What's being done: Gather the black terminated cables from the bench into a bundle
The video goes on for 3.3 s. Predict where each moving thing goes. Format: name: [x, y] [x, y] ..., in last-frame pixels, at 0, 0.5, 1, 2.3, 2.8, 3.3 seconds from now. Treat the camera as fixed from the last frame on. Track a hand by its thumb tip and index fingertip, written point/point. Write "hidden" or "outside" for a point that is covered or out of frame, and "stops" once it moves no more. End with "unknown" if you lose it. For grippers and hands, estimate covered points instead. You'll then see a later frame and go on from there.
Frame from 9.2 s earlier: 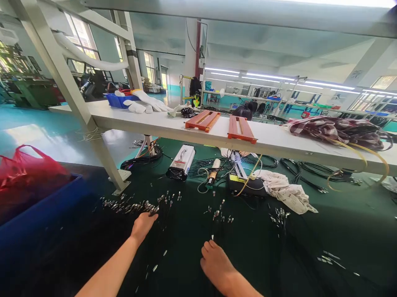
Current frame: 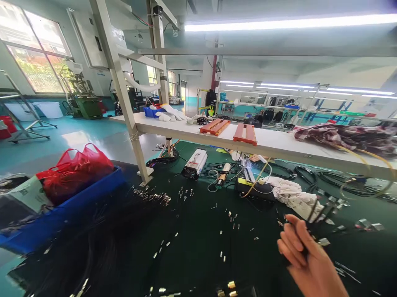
bundle of black terminated cables: [305, 233] [249, 238] [253, 233] [283, 232] [260, 234] [257, 192]
bundle of black terminated cables: hidden hidden [194, 203] [211, 212] [209, 226] [221, 197]
right hand: [284, 221]/[274, 220] [228, 261]/[221, 243] [232, 260]/[222, 234] [251, 214]/[239, 222] [229, 220]/[215, 204] [228, 186]/[217, 169]

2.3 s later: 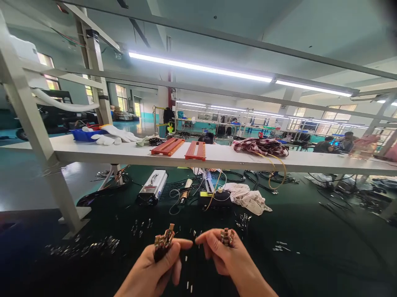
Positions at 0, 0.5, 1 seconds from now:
bundle of black terminated cables: [226, 239] [202, 251] [191, 213]
bundle of black terminated cables: [163, 245] [158, 264] [167, 226]
left hand: [184, 245]/[193, 248] [182, 257]/[173, 287] [196, 237]/[190, 236]
right hand: [200, 233]/[193, 245] [173, 249]/[162, 235] [162, 216]/[158, 200]

